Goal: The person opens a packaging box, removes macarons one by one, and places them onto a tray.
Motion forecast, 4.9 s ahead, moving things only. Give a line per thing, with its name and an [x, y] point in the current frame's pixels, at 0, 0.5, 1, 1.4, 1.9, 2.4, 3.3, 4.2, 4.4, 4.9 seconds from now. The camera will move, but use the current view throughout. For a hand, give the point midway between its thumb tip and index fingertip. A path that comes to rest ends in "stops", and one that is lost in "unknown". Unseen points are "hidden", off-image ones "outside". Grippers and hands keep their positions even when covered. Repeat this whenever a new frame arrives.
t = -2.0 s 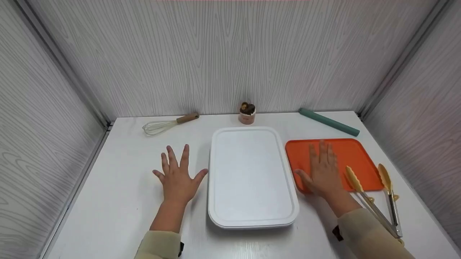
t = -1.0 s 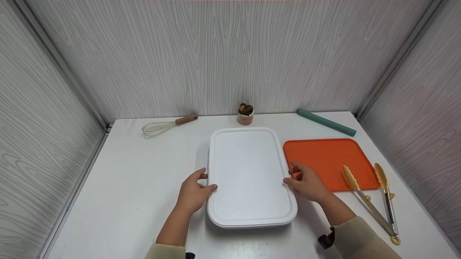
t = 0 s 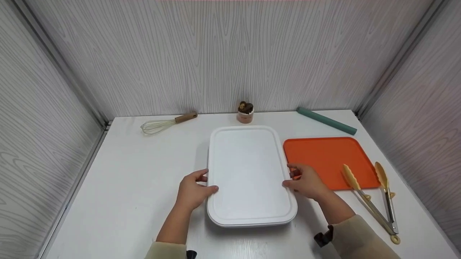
white plastic lid: [250, 174] [250, 174] [248, 169] [237, 164] [213, 163] [192, 169] [164, 175] [158, 180] stops
left hand: [209, 175] [209, 175] [207, 171] [195, 166] [171, 164] [150, 172] [120, 179] [114, 184] stops
right hand: [281, 170] [282, 170] [281, 166] [272, 161] [248, 160] [225, 167] [198, 177] [181, 184] [178, 187] [175, 187]

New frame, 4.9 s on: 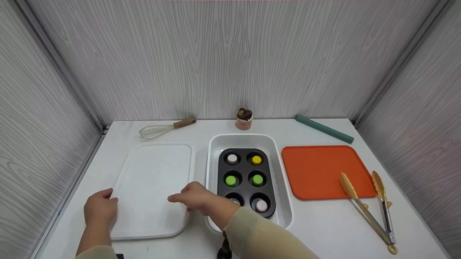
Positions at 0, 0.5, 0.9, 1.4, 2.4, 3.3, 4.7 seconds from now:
yellow-tipped metal tongs: [372, 208] [372, 208] [372, 208] [372, 208] [374, 205] [375, 204] [316, 170]
left hand: [110, 190] [106, 188] [135, 168] [197, 183] [210, 198] stops
right hand: [173, 194] [175, 188] [225, 173] [318, 157] [376, 195] [372, 198] [306, 169]

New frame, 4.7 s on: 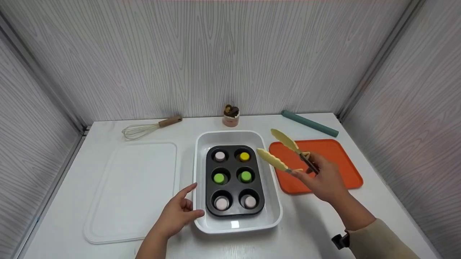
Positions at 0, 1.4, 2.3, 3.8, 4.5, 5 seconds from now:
yellow-tipped metal tongs: [300, 163] [257, 191] [253, 191] [248, 193] [266, 169] [298, 143]
pale pink macaron: [222, 204] [222, 204] [222, 204] [221, 200] [235, 173] [266, 140]
right hand: [292, 163] [250, 187] [246, 191] [242, 196] [261, 172] [289, 145]

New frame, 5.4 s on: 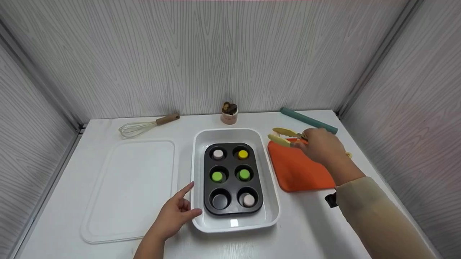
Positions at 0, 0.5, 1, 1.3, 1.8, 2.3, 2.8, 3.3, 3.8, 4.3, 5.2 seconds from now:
yellow-tipped metal tongs: [300, 142] [301, 147] [299, 150] [298, 151] [300, 149] [300, 144] [286, 142] [266, 149] [253, 160] [248, 165] [242, 171]
pale pink macaron: [274, 136] [279, 140] [277, 145] stops
right hand: [294, 142] [294, 145] [293, 152] [292, 153] [294, 150] [294, 143] [282, 142] [265, 148] [250, 157] [244, 163] [240, 171]

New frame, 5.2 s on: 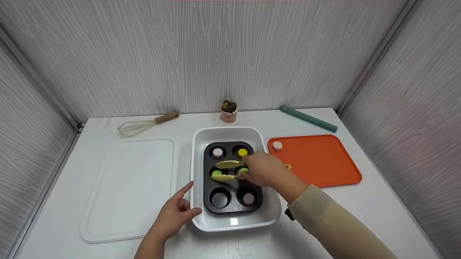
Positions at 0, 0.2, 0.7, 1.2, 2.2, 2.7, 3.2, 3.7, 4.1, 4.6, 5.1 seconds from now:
yellow-tipped metal tongs: [242, 170] [241, 170] [240, 171] [238, 171] [264, 155] [293, 140] [311, 139] [320, 143] [322, 144] stops
green macaron: [216, 173] [216, 173] [216, 173] [217, 172] [235, 151] [265, 134] [286, 133] [299, 136] [303, 138] [303, 141] [303, 143]
right hand: [240, 170] [238, 169] [237, 170] [236, 171] [258, 155] [287, 141] [305, 140] [315, 145] [318, 147] stops

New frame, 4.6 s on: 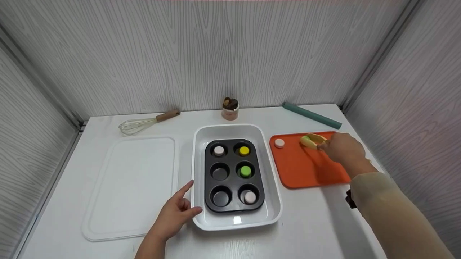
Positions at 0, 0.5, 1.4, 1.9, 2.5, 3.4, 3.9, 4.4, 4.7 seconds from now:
yellow-tipped metal tongs: [324, 144] [325, 145] [315, 136] [277, 139] [251, 147] [239, 151] [236, 151] stops
right hand: [321, 146] [320, 148] [308, 135] [275, 137] [247, 146] [237, 151] stops

